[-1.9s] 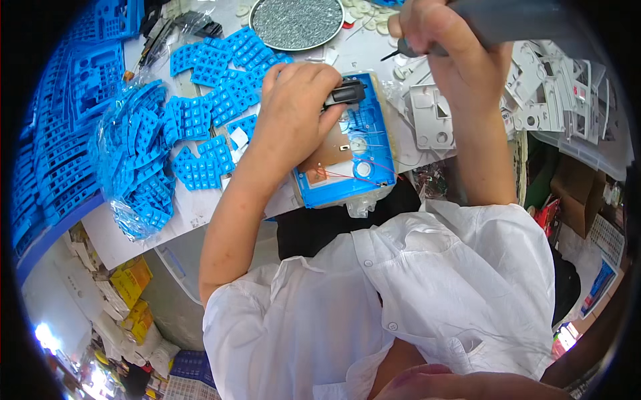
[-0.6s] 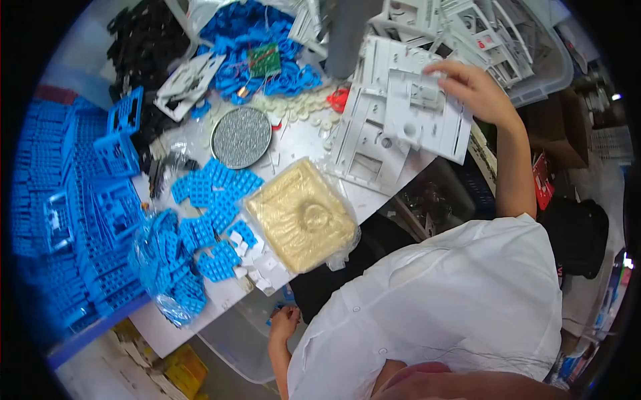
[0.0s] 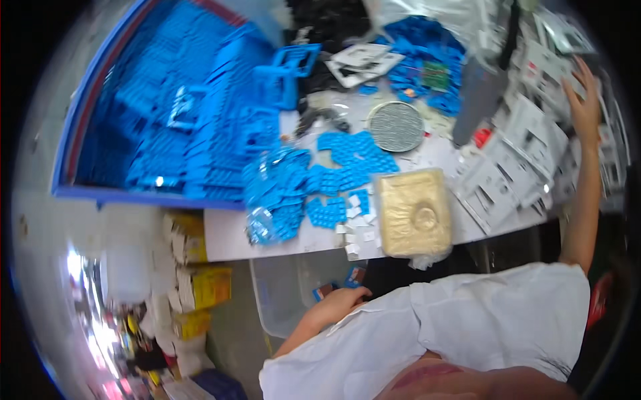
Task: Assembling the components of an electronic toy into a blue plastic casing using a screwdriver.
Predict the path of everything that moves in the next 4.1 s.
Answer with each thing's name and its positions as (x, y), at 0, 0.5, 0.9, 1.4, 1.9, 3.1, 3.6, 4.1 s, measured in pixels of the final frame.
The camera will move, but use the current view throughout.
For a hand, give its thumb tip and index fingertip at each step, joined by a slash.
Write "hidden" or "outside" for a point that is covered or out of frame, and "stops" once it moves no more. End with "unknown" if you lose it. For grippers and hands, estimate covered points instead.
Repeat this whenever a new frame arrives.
blue wheel-shaped knob: (368, 89) (368, 89) (368, 89) (368, 89) (368, 89) (362, 88) (404, 164) (422, 211)
left hand: (366, 305)/(366, 295) (308, 118)/(303, 119) (318, 86)/(316, 78) (345, 75)/(342, 75) (325, 98)/(324, 96) (356, 90)/(350, 85) (386, 179)/(392, 165) (408, 229)/(415, 215)
right hand: (565, 76)/(573, 56) (499, 134)/(520, 74) (508, 133)/(533, 83) (502, 191)/(500, 162) (450, 225)/(446, 217) (451, 233)/(448, 225) (428, 201)/(424, 180) (432, 229)/(432, 214)

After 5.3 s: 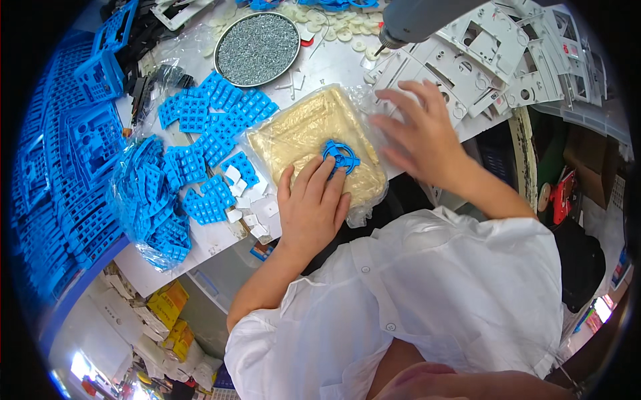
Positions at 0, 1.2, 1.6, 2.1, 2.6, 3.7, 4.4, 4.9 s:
small white plastic disc: hidden (321, 158) (352, 192) (370, 108) hidden hidden hidden hidden
blue casing frame with keypad holes: (96, 140) (96, 140) (96, 140) (96, 140) (95, 143) (303, 168) (301, 172) (285, 187)
white faceplate with red sticker: hidden hidden hidden (415, 91) (415, 91) (463, 119) (418, 104) (347, 71)
left hand: (343, 196)/(343, 169) (319, 162)/(322, 182) (347, 195)/(354, 213) (208, 158)/(205, 153) (116, 104)/(111, 109) (301, 229)/(309, 207) (280, 197)/(278, 191) (256, 221)/(257, 201)
right hand: (394, 138)/(383, 114) (339, 168)/(328, 153) (367, 201)/(362, 191) (382, 116)/(382, 106) (411, 94)/(395, 49) (479, 105)/(473, 88) (454, 122)/(457, 90) (409, 83)/(393, 57)

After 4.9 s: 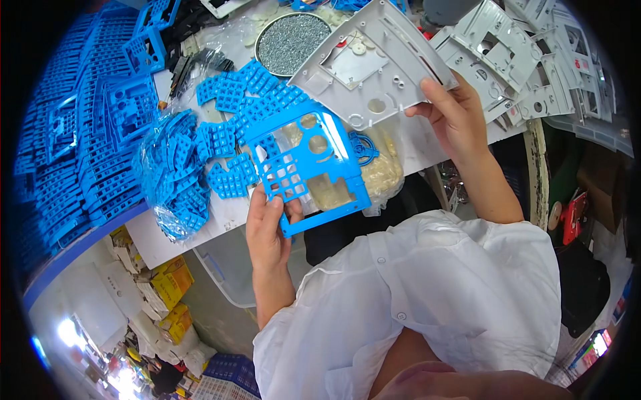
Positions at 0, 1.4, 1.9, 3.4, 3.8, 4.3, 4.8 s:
blue casing frame with keypad holes: (307, 168) (319, 163) (320, 166) (309, 172) (312, 181) (308, 179) (299, 176)
white faceplate with red sticker: (373, 66) (301, 187) (306, 192) (302, 203) (304, 203) (298, 194) (289, 187)
left hand: (276, 197)/(280, 180) (283, 206)/(263, 176) (287, 211)/(273, 179) (279, 226)/(268, 196) (269, 240)/(256, 205) (258, 218)/(258, 192) (253, 212)/(253, 186)
right hand: (427, 83)/(414, 61) (350, 164)/(331, 129) (349, 172)/(330, 134) (342, 202)/(326, 145) (345, 201)/(320, 139) (348, 216)/(325, 135) (346, 207)/(313, 129)

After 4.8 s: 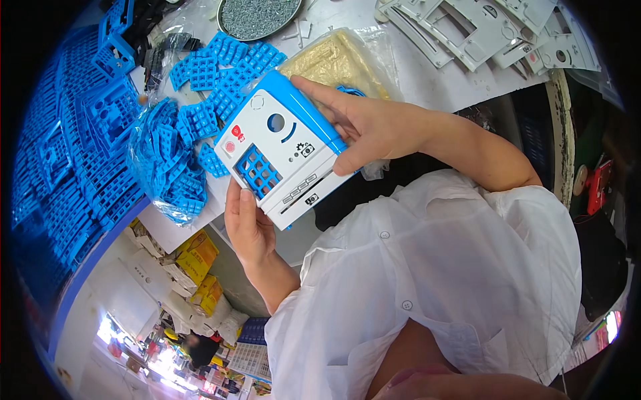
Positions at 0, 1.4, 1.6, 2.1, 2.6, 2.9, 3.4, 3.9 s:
blue casing frame with keypad holes: (284, 145) (284, 153) (284, 155) (290, 157) (290, 157) (295, 156) (318, 138) (331, 111)
white faceplate with red sticker: (279, 157) (283, 182) (296, 184) (307, 188) (287, 185) (306, 178) (315, 136) (329, 111)
left hand: (243, 190)/(244, 161) (247, 193)/(218, 164) (256, 197)/(221, 175) (264, 191)/(230, 173) (309, 174)/(261, 143) (307, 165)/(259, 140) (234, 133)/(261, 107) (306, 137)/(261, 107)
right hand: (339, 176)/(294, 90) (321, 179)/(331, 146) (312, 167)/(333, 147) (321, 169)/(345, 151) (331, 178)/(330, 150) (326, 181)/(329, 147) (375, 136)/(359, 122) (370, 114)/(356, 55)

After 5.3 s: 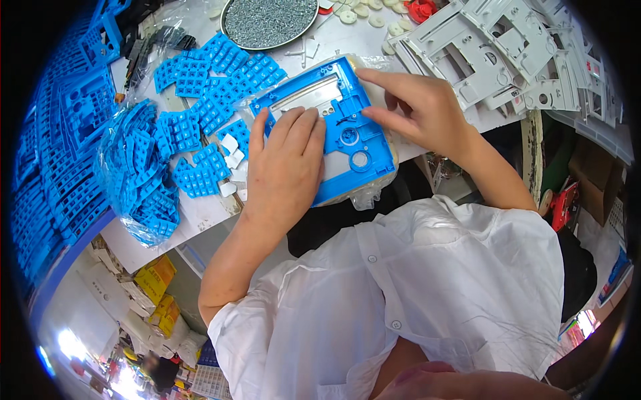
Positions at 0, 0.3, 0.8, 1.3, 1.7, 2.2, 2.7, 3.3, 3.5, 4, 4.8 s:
small white plastic disc: hidden hidden hidden hidden hidden hidden (369, 52) (347, 126) (349, 136) stops
left hand: (310, 152)/(326, 120) (309, 158)/(334, 117) (313, 157)/(336, 114) (313, 159)/(334, 115) (313, 152)/(336, 110) (318, 147)/(345, 115) (309, 120)/(314, 114) (334, 146)/(333, 135) (329, 159)/(335, 139) (329, 166)/(345, 142) (331, 173)/(346, 144)
right hand: (371, 114)/(360, 77) (346, 69)/(330, 51) (340, 68)/(335, 61) (340, 66)/(333, 60) (352, 76)/(342, 52) (365, 81)/(360, 65) (352, 56)/(337, 42) (356, 124)/(369, 120) (357, 131)/(371, 129) (358, 133)/(371, 130) (387, 169)/(359, 139)

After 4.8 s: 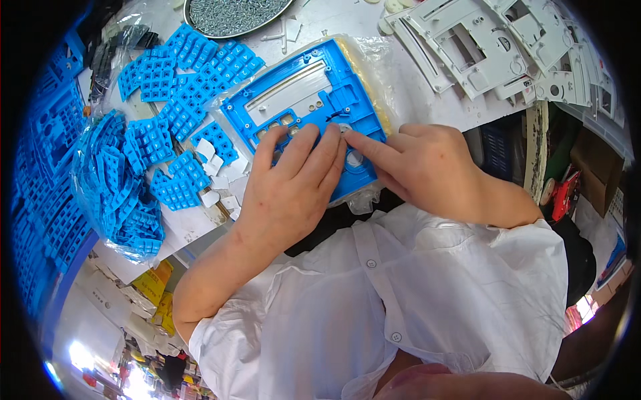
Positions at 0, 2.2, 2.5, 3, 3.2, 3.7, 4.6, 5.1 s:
gray electric screwdriver: hidden (574, 226) (575, 243) (514, 167) (498, 223) (616, 161) hidden hidden
blue casing frame with keypad holes: (306, 122) (307, 131) (310, 128) (307, 125) (307, 128) (309, 138) stops
white faceplate with red sticker: (304, 120) (306, 128) (309, 125) (306, 122) (306, 125) (308, 134) stops
left hand: (323, 175)/(339, 141) (356, 174)/(358, 168) (358, 178)/(348, 158) (357, 179)/(343, 146) (359, 175)/(345, 148) (255, 186)/(246, 169) (84, 156)/(85, 158) (89, 85)/(85, 92)
right hand: (386, 167)/(354, 135) (492, 324)/(498, 263) (463, 291)/(459, 223) (364, 181)/(365, 148) (350, 178)/(362, 167) (530, 129)/outside unknown

